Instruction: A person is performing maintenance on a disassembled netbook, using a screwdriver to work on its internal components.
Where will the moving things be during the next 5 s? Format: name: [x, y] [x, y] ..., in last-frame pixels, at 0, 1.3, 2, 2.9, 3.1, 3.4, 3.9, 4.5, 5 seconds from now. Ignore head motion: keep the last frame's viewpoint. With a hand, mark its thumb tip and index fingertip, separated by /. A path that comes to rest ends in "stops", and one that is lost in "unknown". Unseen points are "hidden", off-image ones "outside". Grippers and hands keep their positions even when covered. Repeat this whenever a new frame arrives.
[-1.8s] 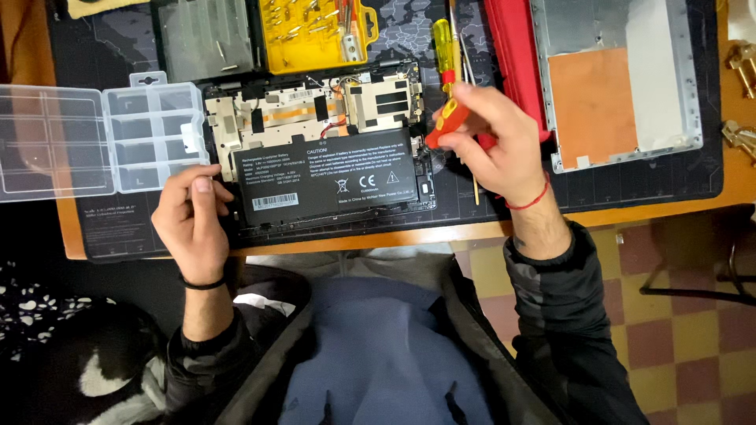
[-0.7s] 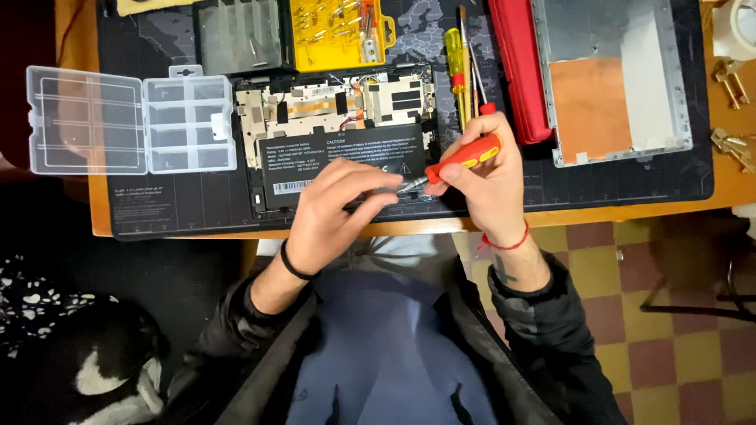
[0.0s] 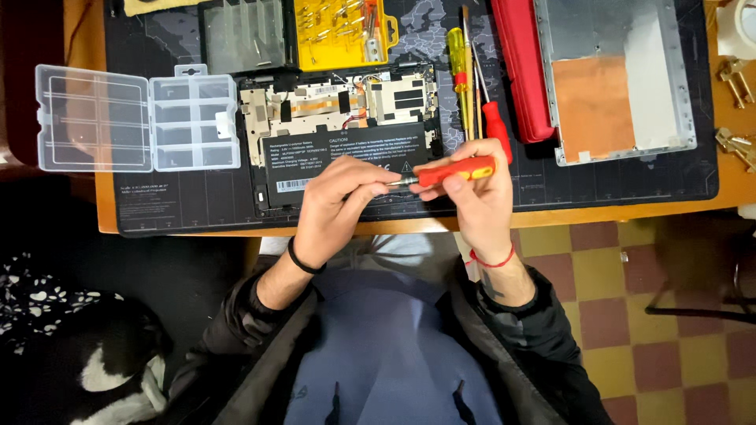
red and yellow screwdriver handle: [454, 172] [466, 169] [467, 170] [442, 172] [440, 172] [440, 173] [419, 185] [412, 183] [413, 179]
small metal screwdriver bit: [391, 184] [403, 186] [415, 187] [408, 192] [406, 191] [405, 190] hidden hidden hidden
left hand: [386, 183]/[398, 178] [412, 185]/[414, 171] [273, 169]/[290, 172] [235, 161]/[257, 159] stops
right hand: [452, 175]/[460, 159] [449, 173]/[459, 160] [451, 179]/[484, 129] [428, 185]/[466, 131] [426, 184]/[456, 135] [424, 185]/[452, 137] [417, 194]/[418, 157] [402, 201]/[404, 169] [402, 188]/[405, 167]

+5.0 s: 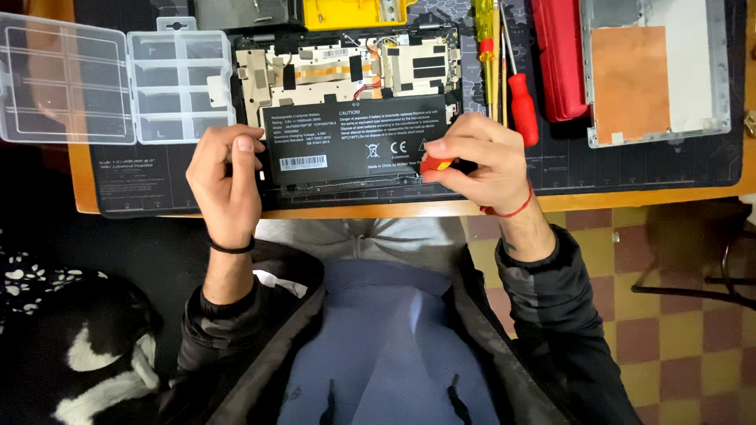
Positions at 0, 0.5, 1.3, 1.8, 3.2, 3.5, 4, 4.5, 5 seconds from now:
red and yellow screwdriver handle: [437, 163] [432, 169] [440, 161] [435, 160] [481, 133] [481, 125] [411, 148] [360, 157] [392, 82]
small metal screwdriver bit: hidden hidden hidden hidden [432, 165] [415, 145] [343, 160] [285, 145] outside
left hand: [238, 133]/[260, 133] [238, 132]/[259, 133] [238, 134]/[261, 135] [236, 134]/[259, 136] [237, 131]/[259, 132] [258, 133]/[267, 130] [345, 160]/[349, 140] [293, 136]/[297, 126] outside
right hand: [423, 172]/[429, 150] [435, 171]/[427, 167] [440, 173]/[445, 162] [427, 171]/[427, 162] [483, 140]/[514, 108] [485, 124]/[510, 105] [426, 141]/[440, 135] [360, 165]/[353, 155] [395, 85]/[389, 78]

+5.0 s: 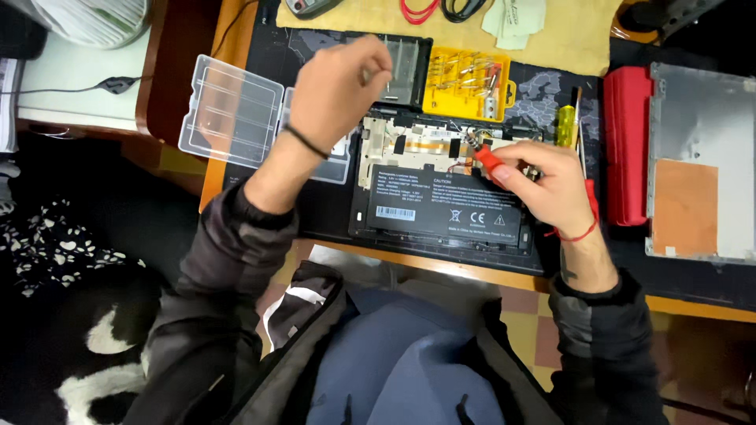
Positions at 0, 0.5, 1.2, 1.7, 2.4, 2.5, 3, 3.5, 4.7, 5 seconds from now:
small metal screwdriver bit: [389, 74] [391, 84] [403, 91] stops
small metal screwdriver bit: hidden hidden hidden hidden [468, 125] [471, 130] [469, 133] [436, 93] [448, 110] [451, 114]
left hand: [385, 68]/[386, 71] [396, 87]/[393, 90] [377, 75]/[381, 76] [379, 81]/[376, 85] [460, 132]/[470, 115] [462, 139]/[473, 126] [458, 137]/[470, 131] [435, 84]/[438, 90] [380, 83]/[380, 96] [439, 114]/[447, 104]

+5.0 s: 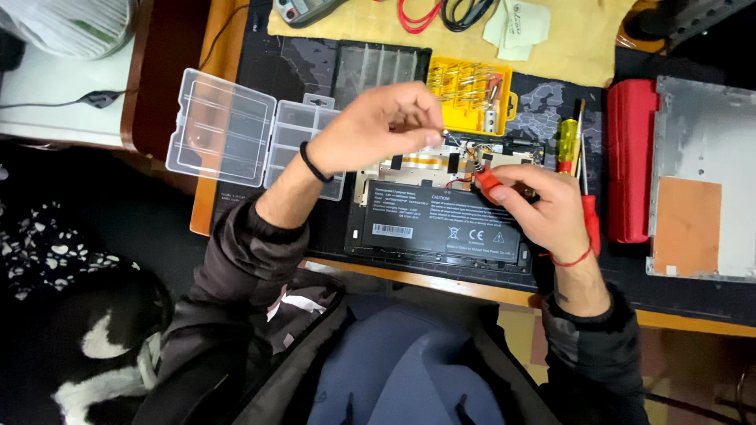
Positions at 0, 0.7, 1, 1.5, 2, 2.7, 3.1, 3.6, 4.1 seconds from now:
red and yellow screwdriver handle: [488, 184] [487, 196] [489, 193] [489, 189] [496, 187] [495, 191] [506, 185] [522, 168] [533, 168]
small metal screwdriver bit: [448, 137] [472, 172] [474, 181] [478, 161] [479, 169] [477, 176] [478, 169] [476, 161] [474, 169]
left hand: [435, 136]/[443, 126] [465, 173]/[475, 160] [468, 185]/[469, 173] [473, 158]/[490, 153] [476, 172]/[480, 159] [473, 179]/[471, 174] [474, 165]/[478, 166] [472, 165]/[482, 158] [436, 165]/[445, 152]
right hand: [490, 185]/[491, 174] [479, 203]/[487, 191] [481, 199]/[489, 187] [482, 195]/[490, 183] [484, 191]/[495, 177] [485, 191]/[490, 183] [489, 184]/[494, 175] [513, 175]/[525, 157] [516, 180]/[544, 155]

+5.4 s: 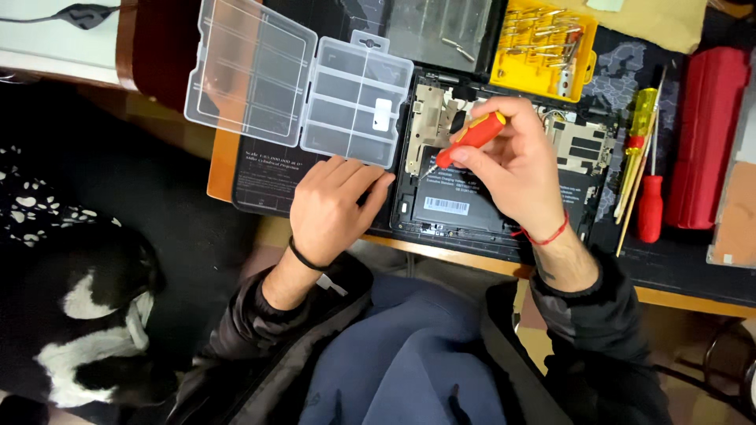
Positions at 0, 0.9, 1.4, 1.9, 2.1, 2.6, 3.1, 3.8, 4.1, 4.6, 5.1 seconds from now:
red and yellow screwdriver handle: [471, 138] [463, 150] [435, 165] [439, 168] [435, 173] [434, 168] [443, 170] [440, 171] [432, 179] [437, 172] [433, 176]
right hand: [454, 152]/[475, 117] [451, 165]/[459, 121] [438, 171]/[428, 146] [432, 178]/[435, 147] [437, 177]/[433, 159] [435, 177]/[437, 159] [433, 186]/[451, 164] [431, 189]/[452, 162] [422, 185]/[426, 172] [430, 182]/[444, 158] [433, 180]/[427, 173]

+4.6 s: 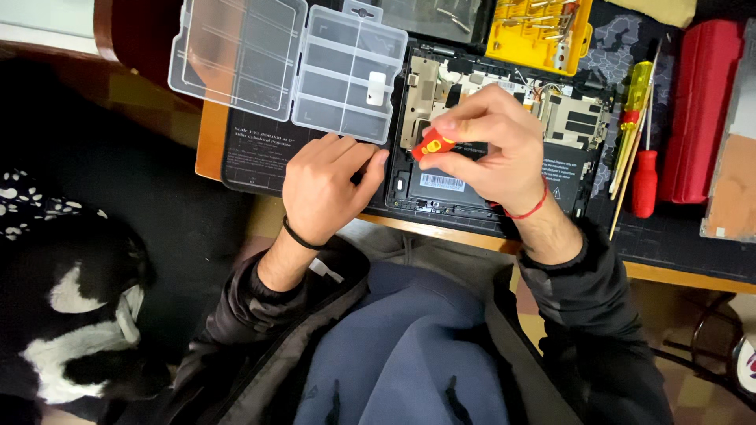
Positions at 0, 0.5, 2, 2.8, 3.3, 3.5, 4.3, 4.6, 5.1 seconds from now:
right hand: [426, 155]/[441, 128] [429, 153]/[423, 145] [417, 161]/[424, 139] [420, 158]/[436, 138] [414, 168]/[431, 147] [418, 164]/[424, 145] [423, 156]/[420, 142] [419, 166]/[437, 138] [416, 173]/[424, 155]

